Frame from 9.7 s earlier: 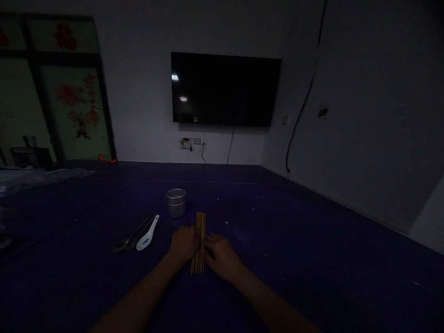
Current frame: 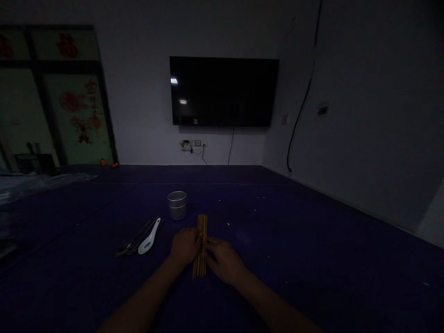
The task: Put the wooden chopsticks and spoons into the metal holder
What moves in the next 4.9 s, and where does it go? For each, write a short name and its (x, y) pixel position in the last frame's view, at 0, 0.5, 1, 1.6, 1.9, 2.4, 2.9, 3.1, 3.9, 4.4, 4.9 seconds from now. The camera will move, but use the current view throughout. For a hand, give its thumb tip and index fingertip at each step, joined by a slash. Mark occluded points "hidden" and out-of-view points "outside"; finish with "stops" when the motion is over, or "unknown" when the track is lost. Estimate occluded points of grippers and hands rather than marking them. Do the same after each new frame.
white ceramic soup spoon: (149, 239) (149, 239) (149, 235) (149, 234) (148, 234) (148, 233) (179, 217) (187, 218) (207, 238) (211, 239) (214, 241)
left hand: (201, 235)/(197, 241) (179, 222)/(176, 223) (157, 225)/(153, 224) (157, 224)/(153, 225) (157, 223)/(153, 226) (157, 221)/(153, 224) (181, 213)/(182, 212) (191, 213)/(192, 216) (204, 225)/(206, 223) (202, 234)/(202, 230) (204, 241)/(202, 239)

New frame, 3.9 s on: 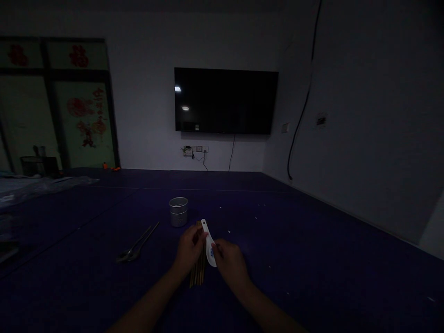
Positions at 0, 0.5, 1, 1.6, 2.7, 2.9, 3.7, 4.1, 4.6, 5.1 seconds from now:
left hand: (207, 233)/(208, 230) (204, 241)/(204, 237) (206, 248)/(203, 246) (204, 249)/(206, 245) (201, 245)/(198, 244) (201, 245)/(198, 244) (199, 245)/(200, 245) (199, 242)/(198, 242) (157, 229)/(157, 228) (148, 236)/(150, 237)
right hand: (213, 243)/(210, 251) (217, 245)/(214, 252) (218, 248)/(216, 254) (217, 249)/(215, 256) (216, 255)/(211, 256) (216, 255)/(211, 256) (214, 255)/(209, 257) (212, 254)/(208, 256) (213, 250)/(208, 246) (214, 251)/(208, 246)

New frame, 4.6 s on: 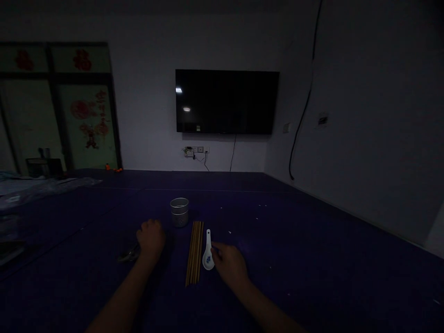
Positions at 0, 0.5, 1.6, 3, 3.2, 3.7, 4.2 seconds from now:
white ceramic soup spoon: (208, 252) (209, 252) (208, 252) (208, 234) stops
long metal spoon: (144, 243) (146, 242) (145, 242) (216, 242) (216, 243) (217, 245) (230, 242)
left hand: (158, 229)/(157, 228) (149, 236)/(150, 237) (151, 234)/(153, 236) (217, 249)/(225, 241) (215, 250)/(225, 242) (215, 253)/(226, 244) (221, 259)/(232, 241)
right hand: (212, 250)/(207, 246) (213, 251)/(207, 246) (213, 250)/(208, 246) (213, 251)/(207, 259) (215, 249)/(209, 260) (217, 252)/(213, 262) (223, 244)/(214, 248)

